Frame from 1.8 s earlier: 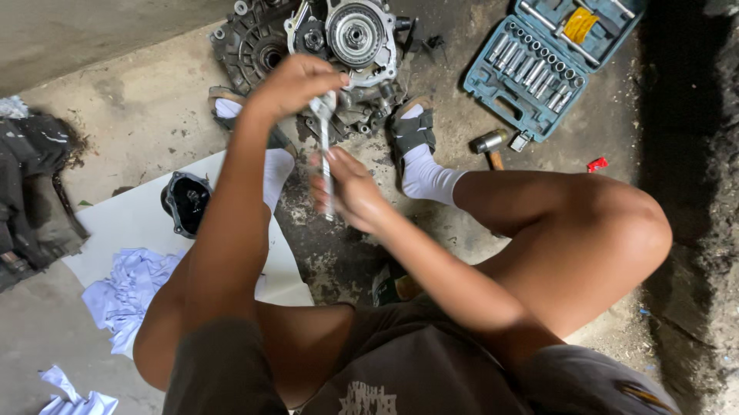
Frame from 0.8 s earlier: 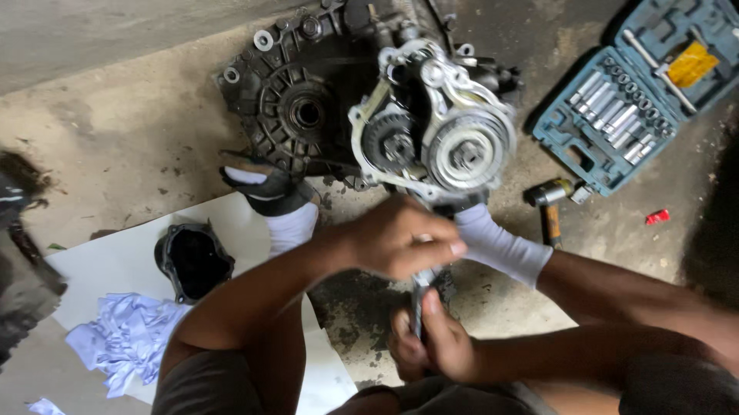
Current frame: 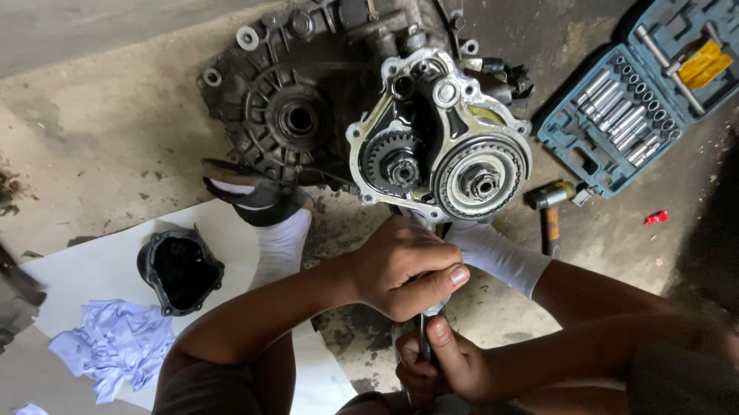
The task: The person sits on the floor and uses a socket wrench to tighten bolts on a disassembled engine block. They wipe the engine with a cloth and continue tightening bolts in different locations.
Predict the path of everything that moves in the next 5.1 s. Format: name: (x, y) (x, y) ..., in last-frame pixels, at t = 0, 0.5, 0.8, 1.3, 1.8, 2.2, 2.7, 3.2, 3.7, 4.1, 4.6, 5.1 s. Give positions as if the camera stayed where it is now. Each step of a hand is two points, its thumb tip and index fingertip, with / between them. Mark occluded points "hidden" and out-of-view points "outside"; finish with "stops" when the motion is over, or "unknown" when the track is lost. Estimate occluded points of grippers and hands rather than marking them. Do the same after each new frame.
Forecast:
chrome ratchet socket wrench: (425, 329) (428, 328) (444, 298) (435, 156) (416, 172) (371, 228) (413, 181) (436, 141) (455, 116) (414, 181) (396, 189) (444, 167)
left hand: (462, 275)/(435, 282) (450, 282)/(442, 289) (403, 270)/(405, 276) (355, 171)/(367, 151) (327, 131)/(366, 132) (314, 119)/(367, 131) (325, 120)/(368, 108) (341, 119)/(390, 129) (363, 113)/(400, 126) (356, 109)/(401, 100) (349, 91)/(398, 108) (361, 116)/(405, 116)
right hand: (440, 320)/(432, 377) (434, 323)/(424, 372) (459, 320)/(489, 329) (497, 164)/(500, 156) (452, 207)/(443, 198) (366, 271)/(369, 260) (437, 214)/(426, 199) (468, 163)/(465, 148) (484, 140)/(475, 124) (420, 216)/(414, 195) (391, 213)/(406, 186) (437, 181)/(438, 169)

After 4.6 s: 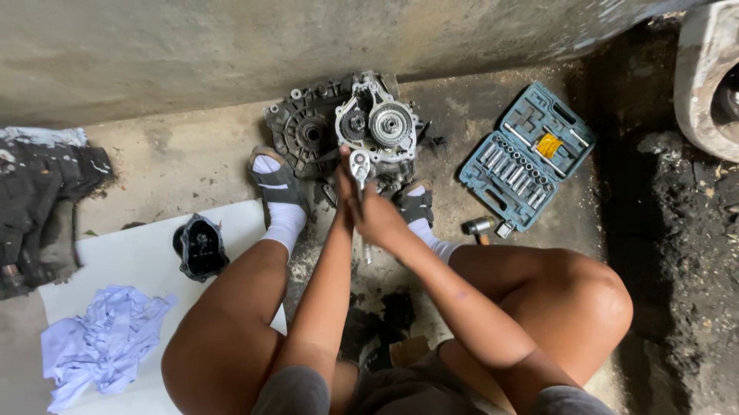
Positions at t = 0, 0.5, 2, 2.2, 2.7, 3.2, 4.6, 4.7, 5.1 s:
chrome ratchet socket wrench: (361, 196) (391, 182) (390, 169) (387, 163) (392, 154) (370, 192) (363, 220) stops
left hand: (338, 134)/(365, 153) (343, 143)/(369, 157) (341, 142)/(357, 148) (331, 138)/(352, 144) (335, 135)/(361, 148) (334, 135)/(356, 158) (380, 176)/(373, 189) (381, 175)/(373, 186) (383, 169)/(377, 181)
right hand: (357, 205)/(368, 193) (386, 187)/(387, 183) (380, 180)/(375, 169) (381, 172)/(376, 163) (386, 166)/(380, 155) (368, 199)/(371, 196) (354, 224)/(356, 209) (356, 222)/(358, 205) (356, 215)/(362, 198)

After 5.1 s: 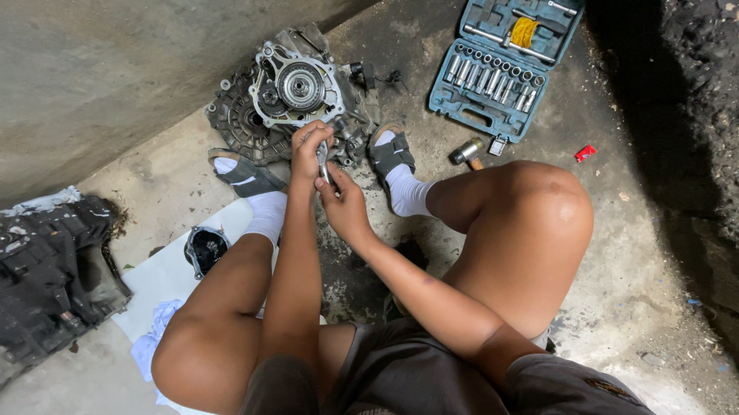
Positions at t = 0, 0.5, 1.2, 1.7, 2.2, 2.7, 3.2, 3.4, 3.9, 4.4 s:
chrome ratchet socket wrench: (327, 178) (327, 175) (324, 183) (355, 173) (340, 174) (342, 184) (354, 200) (358, 206) (365, 210) (390, 133)
left hand: (329, 125)/(329, 139) (332, 126)/(331, 139) (360, 132)/(355, 140) (350, 119)/(348, 130) (349, 111)/(344, 131) (354, 124)/(350, 143) (369, 161)/(370, 169) (366, 166)/(366, 174) (359, 167)/(353, 175) (349, 158)/(358, 163)
right hand: (318, 181)/(320, 161) (318, 182)/(321, 162) (313, 185)/(307, 193) (350, 183)/(353, 194) (346, 178)/(334, 196) (340, 182)/(335, 210) (361, 202)/(356, 237) (368, 211)/(362, 248) (377, 220)/(380, 259) (400, 134)/(398, 118)

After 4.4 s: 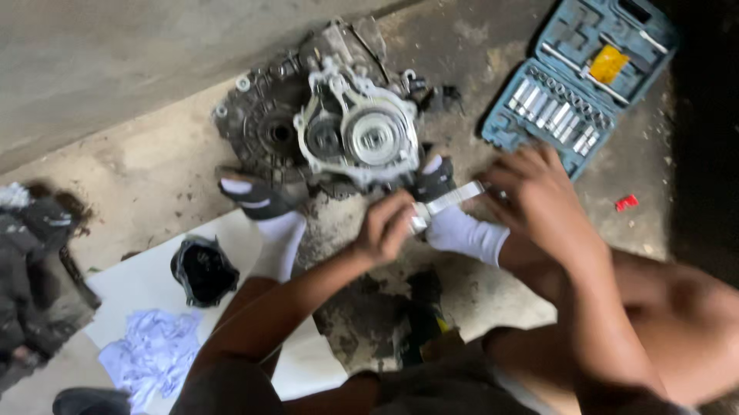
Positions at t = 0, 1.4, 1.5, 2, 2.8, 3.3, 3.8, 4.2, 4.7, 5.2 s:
chrome ratchet socket wrench: (462, 195) (430, 126) (429, 163) (442, 133) (425, 165) (431, 133) (410, 123) (409, 178) (418, 173) (435, 125)
left hand: (404, 212)/(409, 214) (352, 151)/(373, 116) (351, 145)/(371, 114) (398, 183)/(394, 166) (380, 172)/(378, 171) (384, 171)/(380, 169) (390, 176)/(385, 172) (384, 171)/(378, 168) stops
right hand: (480, 204)/(480, 184) (431, 149)/(424, 131) (422, 180)/(419, 166) (432, 146)/(422, 129) (413, 193)/(407, 163) (418, 167)/(404, 140) (408, 158)/(394, 141) (411, 192)/(405, 143) (402, 192)/(406, 150) (418, 168)/(394, 142)

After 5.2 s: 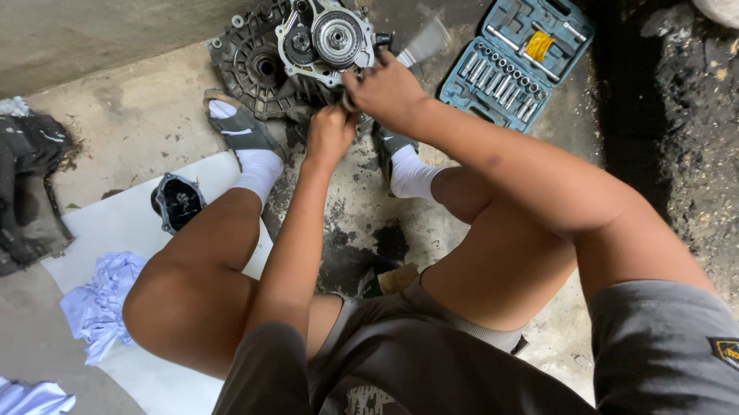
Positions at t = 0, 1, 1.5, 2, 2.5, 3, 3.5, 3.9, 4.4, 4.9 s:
chrome ratchet socket wrench: (395, 69) (373, 140) (387, 114) (379, 65) (387, 109) (386, 100) (369, 64) (422, 56) (426, 112) (400, 124)
left hand: (355, 113)/(349, 111) (351, 124)/(351, 118) (357, 113)/(353, 112) (359, 117)/(351, 117) (353, 120)/(351, 116) (352, 115)/(351, 112) (358, 116)/(354, 112) (388, 100)/(386, 97) (388, 96)/(390, 87) (387, 96)/(391, 94)
right hand: (380, 103)/(360, 78) (363, 134)/(361, 113) (375, 125)/(372, 100) (377, 103)/(361, 86) (375, 124)/(367, 97) (375, 118)/(370, 91) (362, 102)/(353, 88) (418, 81)/(396, 62) (398, 104)/(410, 80) (385, 92)/(391, 103)

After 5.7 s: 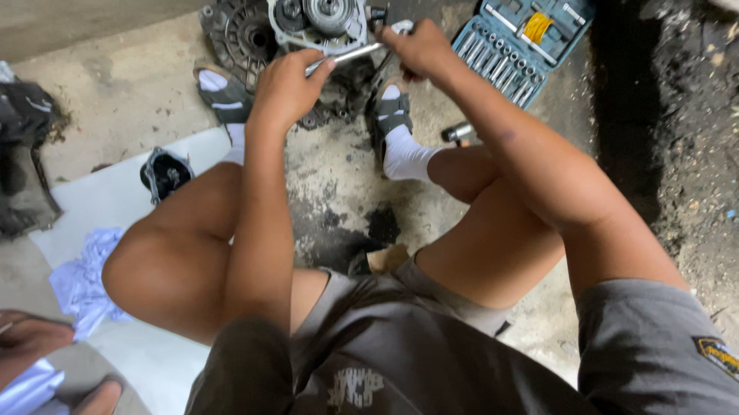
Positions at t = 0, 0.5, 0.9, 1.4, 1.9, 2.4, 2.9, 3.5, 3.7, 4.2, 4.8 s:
chrome ratchet socket wrench: (353, 53) (333, 40) (336, 58) (332, 57) (326, 45) (325, 54) (330, 63) (335, 75) (339, 91) (367, 90) (354, 102)
left hand: (332, 61)/(322, 58) (314, 40)/(306, 23) (331, 60)/(305, 45) (349, 68)/(305, 56) (351, 59)/(300, 46) (357, 69)/(306, 67) (360, 72)/(310, 76) (363, 79)/(321, 94) (359, 97)/(331, 115) (370, 93)/(363, 119) (347, 110)/(344, 122)
right hand: (380, 31)/(400, 61) (375, 31)/(394, 74) outside/(377, 32) outside/(379, 27) outside/(378, 23) outside/(383, 25) outside/(385, 31) outside/(385, 32) outside/(378, 31) outside/(395, 27) outside/(367, 26)

